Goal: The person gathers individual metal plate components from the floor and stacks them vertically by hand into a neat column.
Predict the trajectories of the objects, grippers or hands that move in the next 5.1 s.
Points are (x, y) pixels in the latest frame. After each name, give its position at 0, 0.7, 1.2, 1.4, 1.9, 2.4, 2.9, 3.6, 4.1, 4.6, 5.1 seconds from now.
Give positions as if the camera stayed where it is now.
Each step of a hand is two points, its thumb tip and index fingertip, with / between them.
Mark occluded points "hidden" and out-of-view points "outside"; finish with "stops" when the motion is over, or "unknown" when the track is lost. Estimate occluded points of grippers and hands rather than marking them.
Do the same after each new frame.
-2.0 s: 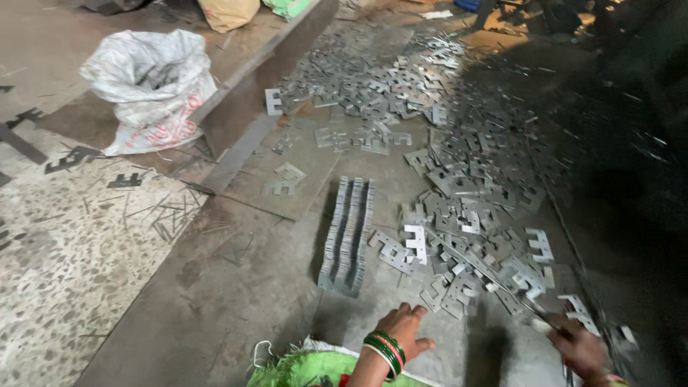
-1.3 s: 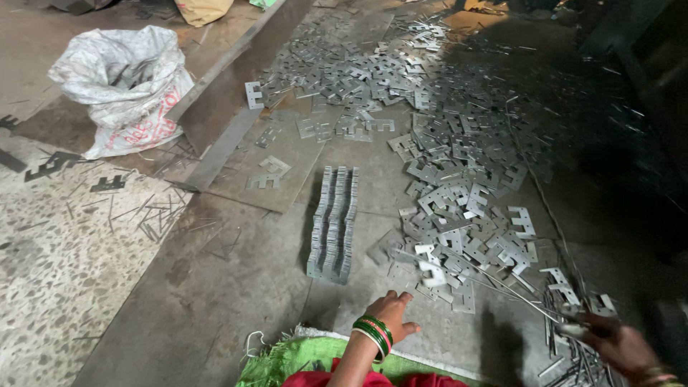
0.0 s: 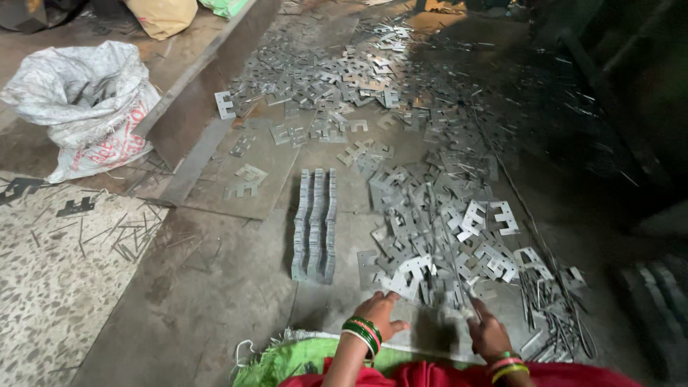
long thin metal rod: (449, 249) (522, 209) hidden hidden hidden hidden hidden (525, 176) stops
bunch of E-shaped metal plates: hidden hidden hidden hidden hidden hidden (504, 222) outside outside (625, 312) (509, 290)
left hand: (408, 326)/(397, 293) (414, 301)/(403, 286) (475, 346)/(472, 335) (427, 370)/(422, 355) outside outside (334, 381)/(294, 350) (450, 373)/(392, 330) (455, 342)/(461, 323) (502, 334)/(500, 321) (440, 273)/(442, 270)
right hand: (470, 315)/(474, 300) (536, 281)/(546, 277) (511, 283)/(521, 267) (503, 282)/(511, 265) (439, 274)/(443, 256) (376, 279)/(377, 260) (465, 293)/(464, 274) outside outside (672, 346)/(662, 327) (538, 266)/(544, 248)

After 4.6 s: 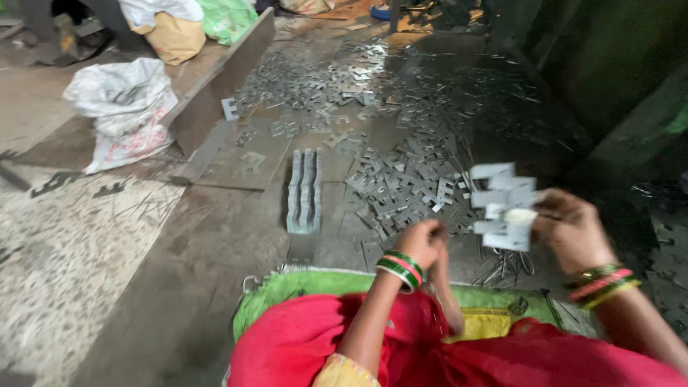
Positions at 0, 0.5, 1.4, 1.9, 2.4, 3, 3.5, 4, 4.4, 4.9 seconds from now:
bunch of E-shaped metal plates: (503, 204) (442, 216) (379, 228) (385, 223) (375, 232) (355, 239) (351, 246) (356, 241) stops
left hand: (443, 252)/(442, 245) (397, 215)/(401, 217) (377, 221)/(377, 220) (369, 209)/(383, 218) (364, 212)/(384, 223) (347, 225)/(346, 231) (341, 229)/(351, 235) (353, 228)/(353, 230) (340, 226)/(359, 233) (348, 226)/(361, 232)
right hand: (532, 220)/(526, 210) (462, 196)/(470, 185) (432, 200)/(430, 189) (421, 206)/(408, 198) (409, 204)/(404, 200) (382, 213)/(376, 200) (371, 201)/(370, 192) (389, 194)/(386, 187) (384, 213)/(368, 205) (387, 210)/(382, 203)

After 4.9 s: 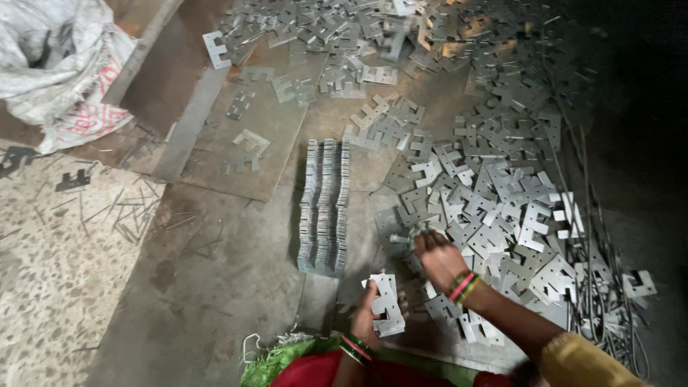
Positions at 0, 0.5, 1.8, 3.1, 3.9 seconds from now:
bunch of E-shaped metal plates: (386, 304) (401, 311) stops
left hand: (373, 283)/(390, 283) (388, 287)/(412, 294) (398, 290)/(403, 280) (394, 288)/(410, 289) (369, 286)/(413, 288)
right hand: (429, 254)/(422, 238) (473, 228)/(477, 203) (450, 283)/(436, 266) (474, 265)/(461, 237) (463, 284)/(452, 266)

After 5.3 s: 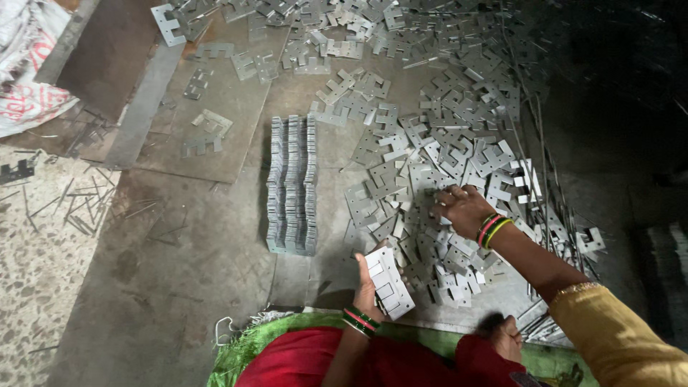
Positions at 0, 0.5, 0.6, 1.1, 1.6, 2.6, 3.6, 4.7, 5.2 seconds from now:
bunch of E-shaped metal plates: (389, 283) (398, 288) (400, 286) (401, 289) (402, 294) (390, 288) stops
left hand: (355, 256)/(390, 249) (374, 261)/(403, 263) (374, 256)/(405, 261) (402, 271)/(398, 255) (384, 260)/(400, 264) (379, 266)/(394, 266) (369, 266)/(394, 269) (380, 275)/(395, 274) (383, 272)/(400, 275)
right hand: (456, 217)/(436, 210) (463, 217)/(451, 218) (454, 231)/(443, 232) (498, 229)/(473, 223) (484, 254)/(453, 250) (434, 272)/(439, 262) (440, 252)/(431, 239) (479, 205)/(464, 195) (464, 241)/(485, 227)

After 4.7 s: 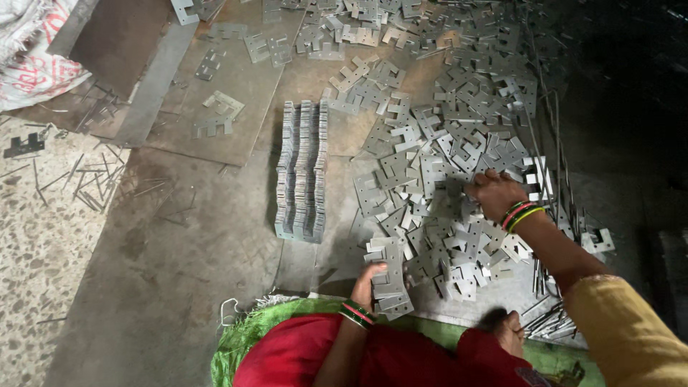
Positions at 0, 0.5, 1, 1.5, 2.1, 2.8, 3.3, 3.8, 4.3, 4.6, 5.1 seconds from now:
bunch of E-shaped metal plates: (388, 278) (389, 278) (392, 275) (389, 272) (392, 272) (390, 273) (341, 255) (307, 258) (307, 220) stops
left hand: (384, 265)/(398, 265) (386, 263)/(403, 266) (383, 260)/(398, 260) (386, 264)/(396, 264) (381, 260)/(391, 254) (372, 267)/(386, 264) (332, 277)/(332, 244) (292, 284)/(279, 233) (303, 233)/(251, 190) (297, 232)/(258, 186) (304, 235)/(271, 188)
right hand: (486, 200)/(471, 190) (468, 235)/(491, 222) (450, 239)/(448, 220) (467, 251)/(458, 227) (446, 241)/(439, 227) (418, 262)/(415, 244) (343, 276)/(343, 237) (328, 283)/(325, 253) (324, 233)/(341, 192) (314, 236)/(324, 195) (309, 239)/(327, 195)

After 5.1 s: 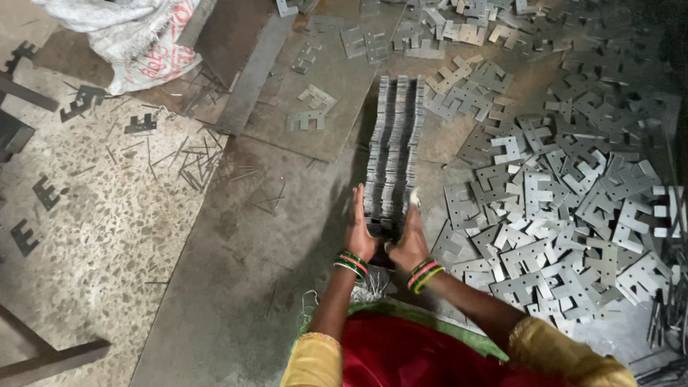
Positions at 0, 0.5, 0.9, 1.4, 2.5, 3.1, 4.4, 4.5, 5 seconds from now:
small bunch of E-shaped metal plates: hidden hidden hidden hidden (558, 231) (560, 253) (546, 283) (549, 284) (549, 265)
E-shaped metal plate: hidden hidden hidden hidden (473, 180) (511, 229) (514, 284) (503, 276) (478, 281)
left hand: (390, 237)/(362, 186) (392, 240)/(373, 184) (481, 234)/(475, 214) (496, 220)/(488, 187) (481, 189)/(464, 187) (511, 233)/(497, 232) (498, 272)/(496, 273) (490, 266)/(488, 266) (459, 252)/(504, 268)
right hand: (392, 242)/(417, 199) (462, 227)/(472, 194) (542, 198)/(552, 183) (546, 236)/(553, 212) (580, 241)/(573, 230) (582, 264)/(581, 250) (561, 292)/(565, 274) (563, 291)/(566, 276) (566, 284)/(570, 269)

